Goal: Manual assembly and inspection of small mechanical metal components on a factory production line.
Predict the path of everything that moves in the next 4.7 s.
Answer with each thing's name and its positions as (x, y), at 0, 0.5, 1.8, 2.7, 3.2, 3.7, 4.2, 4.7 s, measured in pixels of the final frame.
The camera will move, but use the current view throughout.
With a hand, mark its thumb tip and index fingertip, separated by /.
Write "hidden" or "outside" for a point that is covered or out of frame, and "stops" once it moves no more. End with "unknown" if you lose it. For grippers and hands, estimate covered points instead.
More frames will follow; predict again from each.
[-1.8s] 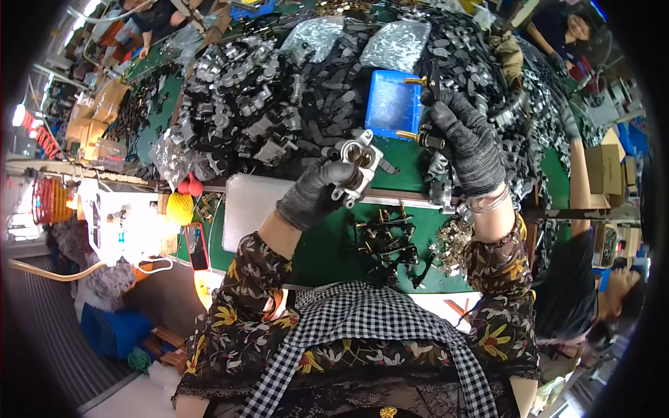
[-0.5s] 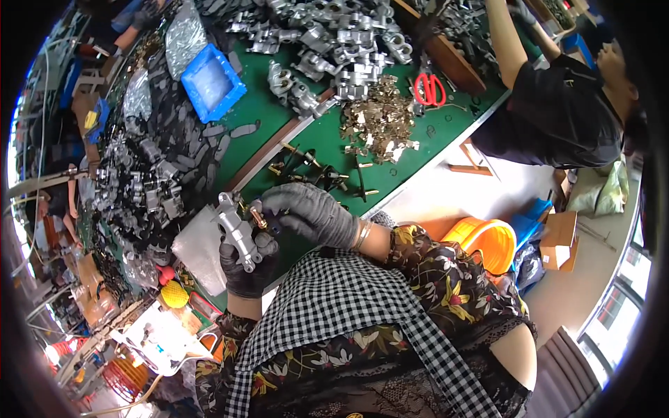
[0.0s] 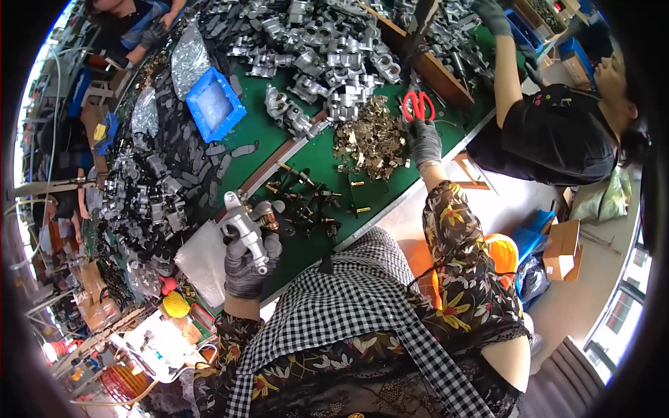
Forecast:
silver brake caliper body: (245, 230) (258, 230) (238, 239) (245, 226) (209, 255) (214, 249) (215, 265) (232, 272)
black bracket with brass pins: (268, 217) (278, 223) hidden (214, 190) (216, 230) (235, 229) (225, 122) (179, 233)
left hand: (242, 234)/(261, 202) (267, 242)/(262, 209) (258, 254)/(242, 230) (258, 241)/(247, 221) (208, 275)/(215, 220) (205, 268)/(228, 233) (199, 285)/(220, 226) (208, 281)/(250, 244)
right hand: (409, 129)/(413, 124) (359, 141)/(362, 128) (214, 227)/(210, 215) (210, 220)/(205, 207) (239, 240)/(234, 219) (243, 221)/(225, 210) (237, 125)/(242, 120) (173, 231)/(201, 221)

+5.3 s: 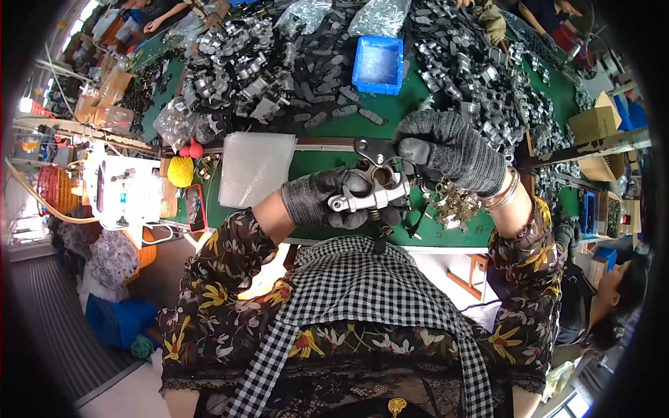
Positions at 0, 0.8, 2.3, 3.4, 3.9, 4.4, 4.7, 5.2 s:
silver brake caliper body: (374, 190) (381, 195) (391, 196) (445, 26) hidden hidden hidden hidden
left hand: (357, 179)/(395, 190) (370, 188)/(392, 201) (381, 201)/(399, 183) (360, 155)/(361, 155) (499, 184)/(487, 161) (231, 99)/(258, 66) (407, 315)/(440, 333) (283, 257)/(290, 238)
right hand: (407, 146)/(401, 146) (397, 159)/(394, 152) (417, 161)/(398, 148) (446, 20)/(452, 30) (425, 54)/(432, 52) (454, 144)/(451, 141) (449, 175)/(452, 171) (440, 220)/(440, 218)

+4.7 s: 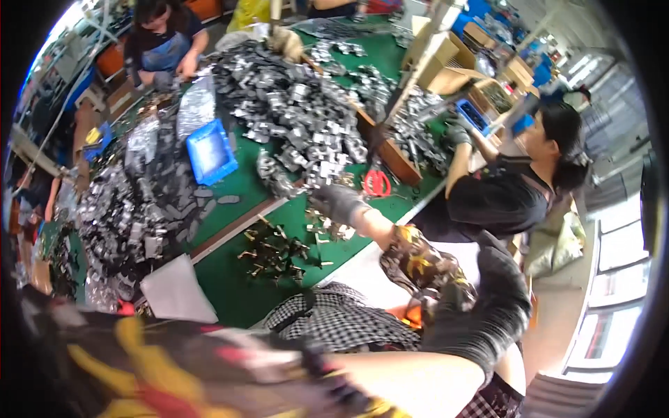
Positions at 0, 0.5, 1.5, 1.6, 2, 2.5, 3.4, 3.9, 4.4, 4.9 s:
silver brake caliper body: hidden hidden (324, 173) (313, 204) (274, 292) (248, 289) (251, 261) (243, 271) (232, 271) (218, 277)
small metal spring clip: hidden hidden hidden hidden hidden hidden (295, 224) (261, 255) hidden hidden
left hand: (295, 339)/(325, 337) (211, 347)/(203, 331) (268, 292)/(262, 286) (267, 271)/(262, 263) (272, 296)/(284, 297) (251, 289)/(251, 283) (248, 266)/(259, 250) (237, 268)/(252, 257) (223, 266)/(234, 258) (212, 277)/(219, 265)
right hand: (315, 202)/(317, 196) (334, 241)/(335, 239) (329, 179)/(333, 170) (320, 205)/(321, 194) (291, 268)/(290, 255) (339, 198)/(337, 190) (298, 230)/(296, 227) (272, 260)/(268, 252) (252, 259)/(248, 253) (217, 270)/(211, 260)

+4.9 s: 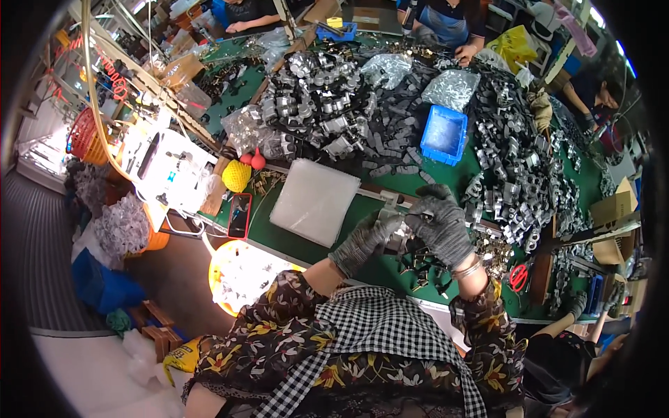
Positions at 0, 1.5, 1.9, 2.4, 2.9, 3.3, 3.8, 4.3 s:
silver brake caliper body: (395, 223) (395, 215) (394, 212) (391, 218) (397, 246) (397, 263) (406, 258) (407, 267)
left hand: (394, 219)/(402, 215) (398, 242)/(394, 214) (398, 230)/(389, 210) (398, 237)/(389, 219) (384, 251)/(386, 239) (386, 271)/(387, 259) (395, 274)/(401, 258) (397, 278)/(399, 262)
right hand: (410, 220)/(414, 209) (409, 224)/(412, 219) (403, 222)/(410, 216) (399, 226)/(405, 218) (388, 256)/(391, 255) (388, 266)/(390, 267) (395, 265)/(398, 263) (390, 270)/(390, 273)

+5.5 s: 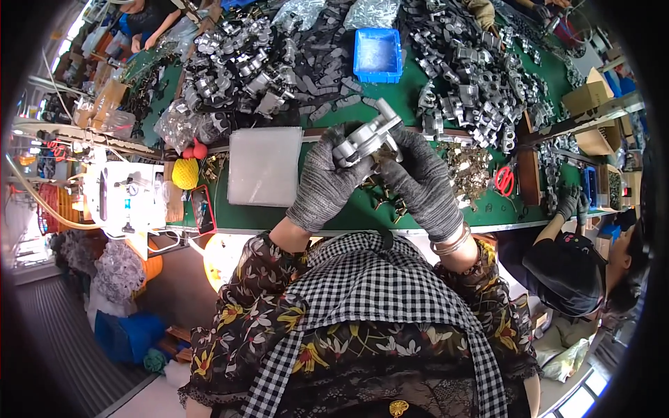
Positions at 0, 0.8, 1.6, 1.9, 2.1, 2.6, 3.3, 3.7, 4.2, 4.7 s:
silver brake caliper body: (367, 138) (357, 174) hidden hidden hidden hidden (376, 179) (416, 141) (377, 173) (336, 194)
small metal spring clip: (384, 157) hidden hidden hidden hidden hidden hidden (417, 157) (383, 174) (340, 194)
left hand: (373, 157)/(362, 130) (345, 190)/(335, 169) (301, 179)/(291, 169) (293, 181)/(292, 177) (306, 180)/(307, 175) (339, 187)/(340, 178) (374, 197)/(370, 186) (400, 152)/(405, 142) (361, 141)/(379, 152) (323, 173)/(339, 175)
right hand: (384, 165)/(388, 138) (331, 175)/(335, 164) (261, 172)/(259, 159) (264, 186)/(259, 172) (271, 186)/(267, 172) (302, 182)/(300, 169) (374, 189)/(380, 179) (438, 148)/(433, 127) (415, 149)/(406, 148) (424, 167)/(427, 162)

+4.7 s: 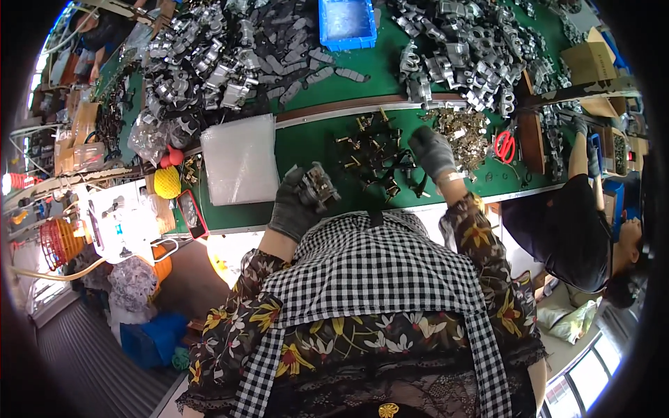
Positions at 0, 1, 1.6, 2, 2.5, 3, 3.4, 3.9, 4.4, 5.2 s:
silver brake caliper body: (317, 187) (300, 152) (300, 143) (284, 112) (263, 93) (302, 103) (310, 125) (329, 135) (334, 136) (340, 140)
black bracket with brass pins: hidden (345, 19) (366, 25) (355, 20) outside outside (321, 51) (318, 83) (316, 91) (354, 93)
small metal spring clip: (321, 187) (306, 151) (306, 141) (289, 109) hidden hidden hidden hidden hidden hidden
left hand: (300, 167)/(317, 166) (292, 146)/(304, 144) (290, 136)/(302, 133) (261, 115)/(282, 106) (256, 96)/(280, 74) (269, 108)/(335, 89) (281, 123)/(343, 112) (308, 130)/(361, 129) (312, 129)/(365, 134) (302, 146)/(370, 140)
right hand: (414, 140)/(417, 134) (383, 41)/(380, 37) (358, 32)/(364, 28) (350, 29)/(356, 28) outside (362, 4)/(351, 6) (359, 51)/(339, 40) (359, 77)/(332, 62) (354, 91)/(347, 75) (401, 106)/(357, 93)

